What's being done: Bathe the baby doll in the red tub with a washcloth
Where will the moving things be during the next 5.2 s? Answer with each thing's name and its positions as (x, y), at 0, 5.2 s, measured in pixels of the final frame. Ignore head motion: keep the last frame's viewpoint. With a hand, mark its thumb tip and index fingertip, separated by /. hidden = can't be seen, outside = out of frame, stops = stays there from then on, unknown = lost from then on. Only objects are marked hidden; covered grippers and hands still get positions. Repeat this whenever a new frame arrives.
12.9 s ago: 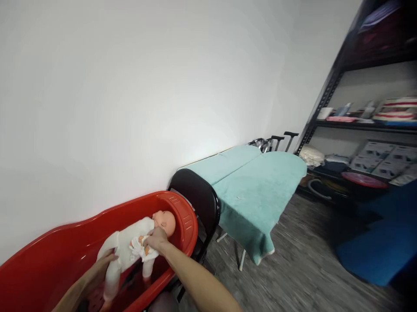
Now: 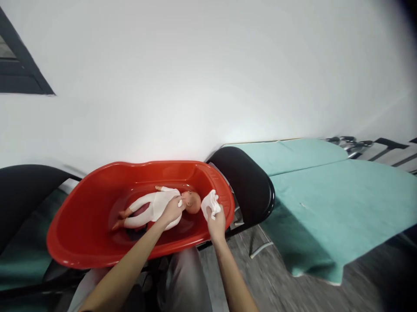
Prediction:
white washcloth: (210, 205) (159, 184)
right hand: (207, 205)/(210, 201) (155, 189)/(155, 186)

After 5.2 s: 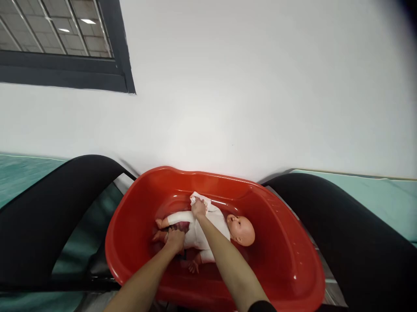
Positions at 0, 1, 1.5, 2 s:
white washcloth: (201, 201) (187, 272) (237, 269) (241, 270)
right hand: (196, 206)/(195, 201) (189, 273)/(187, 269) (245, 276)/(234, 271) (253, 272)/(250, 276)

